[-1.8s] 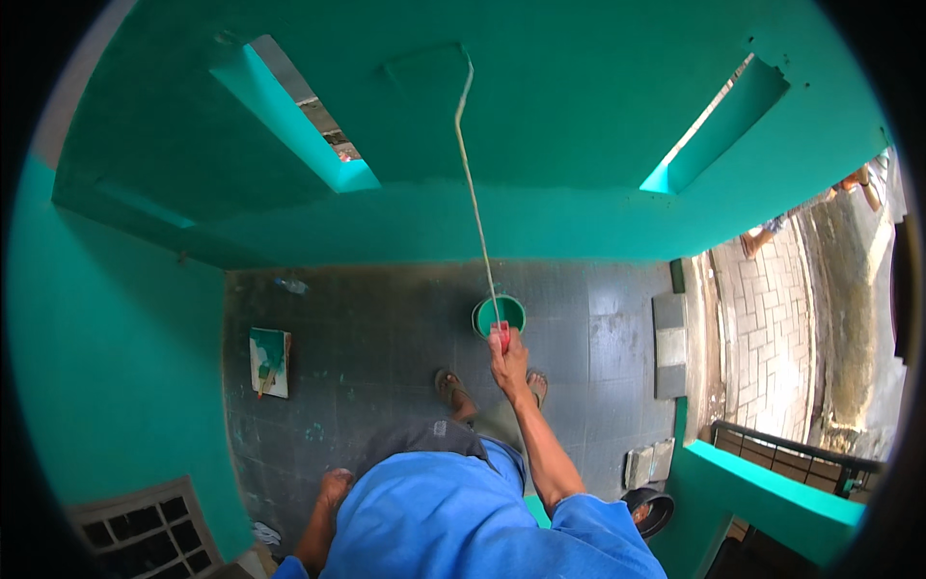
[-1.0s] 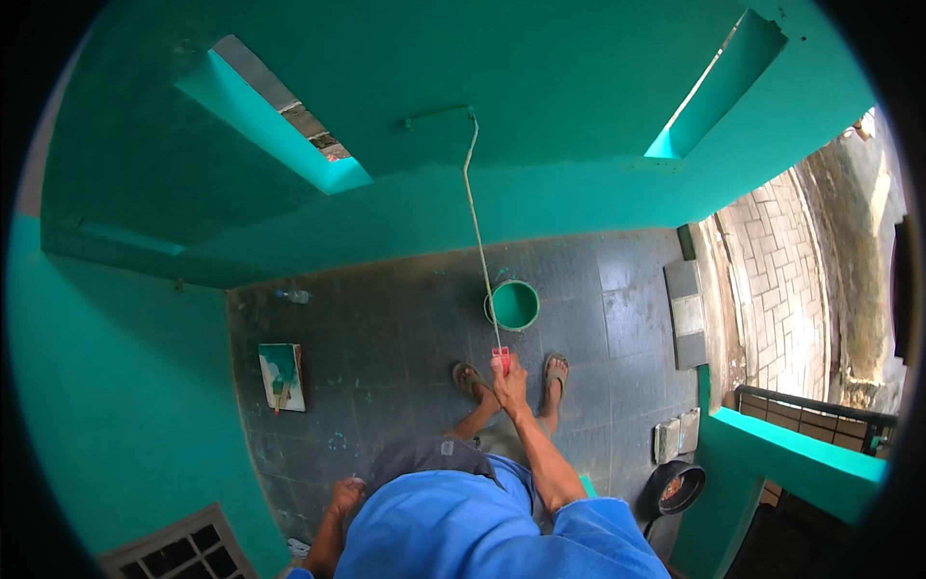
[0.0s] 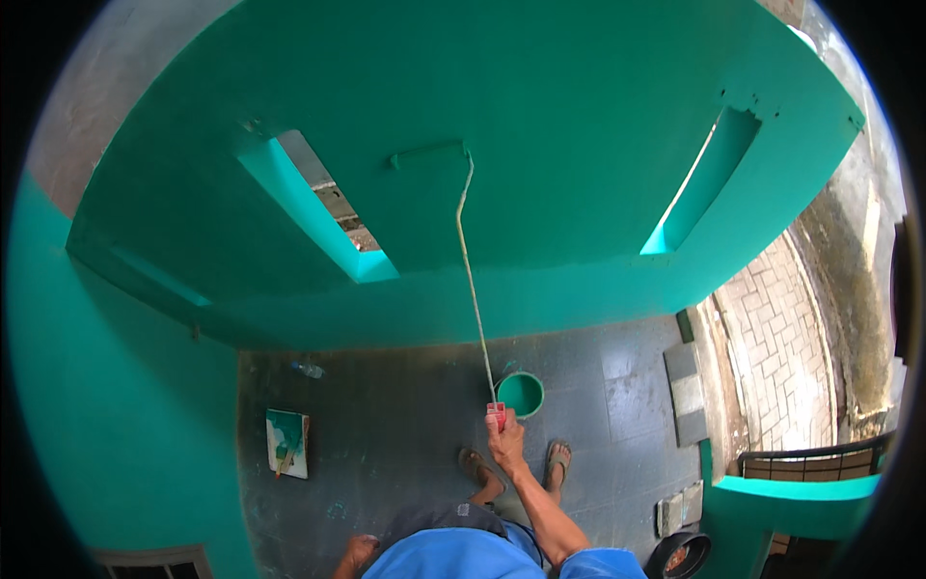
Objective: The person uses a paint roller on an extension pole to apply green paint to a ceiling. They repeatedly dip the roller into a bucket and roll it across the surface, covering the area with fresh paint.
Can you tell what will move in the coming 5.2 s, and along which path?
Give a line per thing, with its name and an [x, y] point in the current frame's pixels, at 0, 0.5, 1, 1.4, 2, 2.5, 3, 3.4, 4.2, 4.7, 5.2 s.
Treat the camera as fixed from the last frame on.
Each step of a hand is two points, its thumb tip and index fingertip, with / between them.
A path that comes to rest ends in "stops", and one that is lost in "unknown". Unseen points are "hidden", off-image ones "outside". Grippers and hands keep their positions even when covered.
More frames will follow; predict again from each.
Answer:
long paint roller with red handle: [472, 285] [420, 139] [514, 161] [522, 147] [501, 134] [602, 278] [642, 367] [613, 407] [575, 434] [503, 444] [388, 411]
left hand: [377, 543]/[377, 541] [393, 531]/[396, 530] [392, 517]/[395, 516] [398, 513]/[400, 512] [399, 514]/[401, 514] [404, 521]/[408, 520] [460, 522]/[460, 523] [501, 551]/[501, 557] outside outside/[434, 578] [354, 567]/[356, 567]
right hand: [490, 414]/[496, 408] [441, 326]/[453, 323] [506, 356]/[513, 351] [522, 340]/[526, 335] [515, 328]/[521, 323] [598, 427]/[606, 422] [657, 464]/[665, 464] [658, 461]/[664, 458] [608, 468]/[613, 468] [534, 479]/[542, 478] [411, 434]/[420, 436]

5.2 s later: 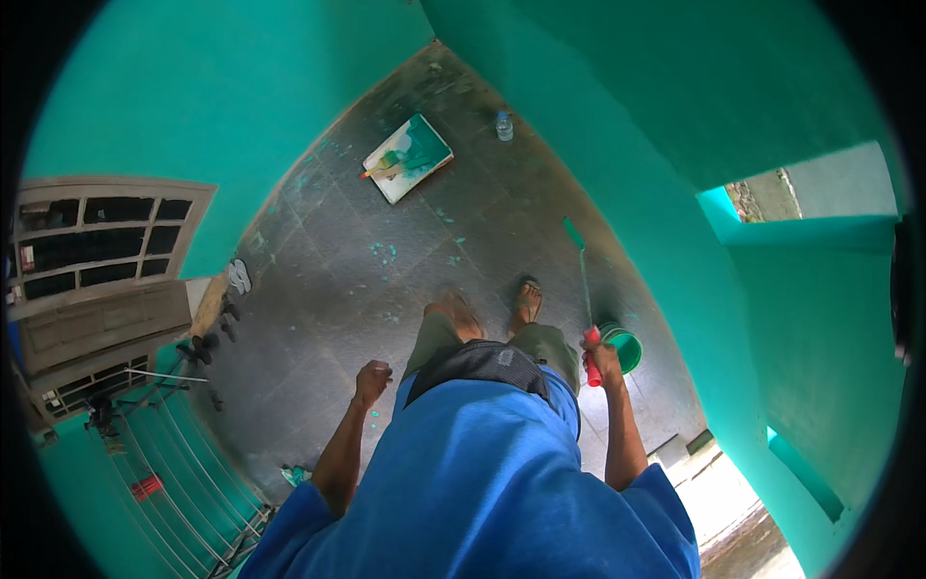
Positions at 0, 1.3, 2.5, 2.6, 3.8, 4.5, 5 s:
long paint roller with red handle: [587, 300] [512, 251] [523, 213] [524, 214] [482, 182] [466, 178] [460, 171]
clear plastic water bottle with blue cap: [503, 126] [506, 124] [457, 121] stops
left hand: [387, 369]/[387, 368] [498, 126]/[504, 106] [457, 115]/[455, 106] [456, 115]/[455, 106] [483, 204]/[484, 201] [472, 199]/[473, 197] [473, 200]/[474, 199]
right hand: [584, 343]/[585, 349] [455, 287]/[465, 289] [503, 258]/[498, 266] [502, 259]/[499, 267] [592, 312]/[590, 313] [620, 354]/[622, 351] [617, 342]/[618, 338]

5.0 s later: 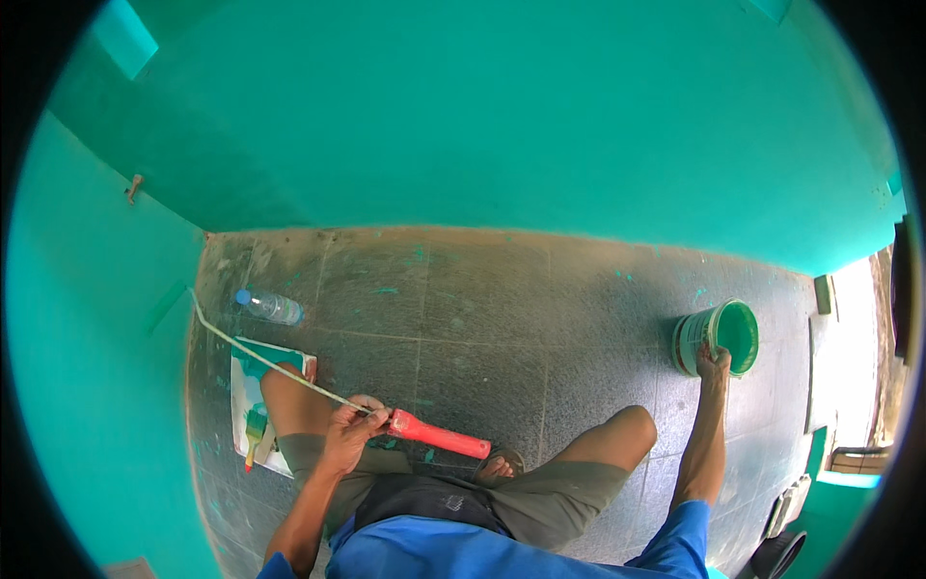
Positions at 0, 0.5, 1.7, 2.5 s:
long paint roller with red handle: [311, 386] [308, 385] [317, 344] [567, 379]
green paint bucket: [716, 340] [646, 307] [491, 306] [491, 306]
left hand: [379, 415]/[379, 411] [374, 415]/[376, 414] [414, 422]/[420, 419] [357, 312]/[354, 308]
right hand: [718, 345]/[713, 339] [647, 323]/[640, 320] [493, 374]/[499, 374] [629, 556]/[655, 536]

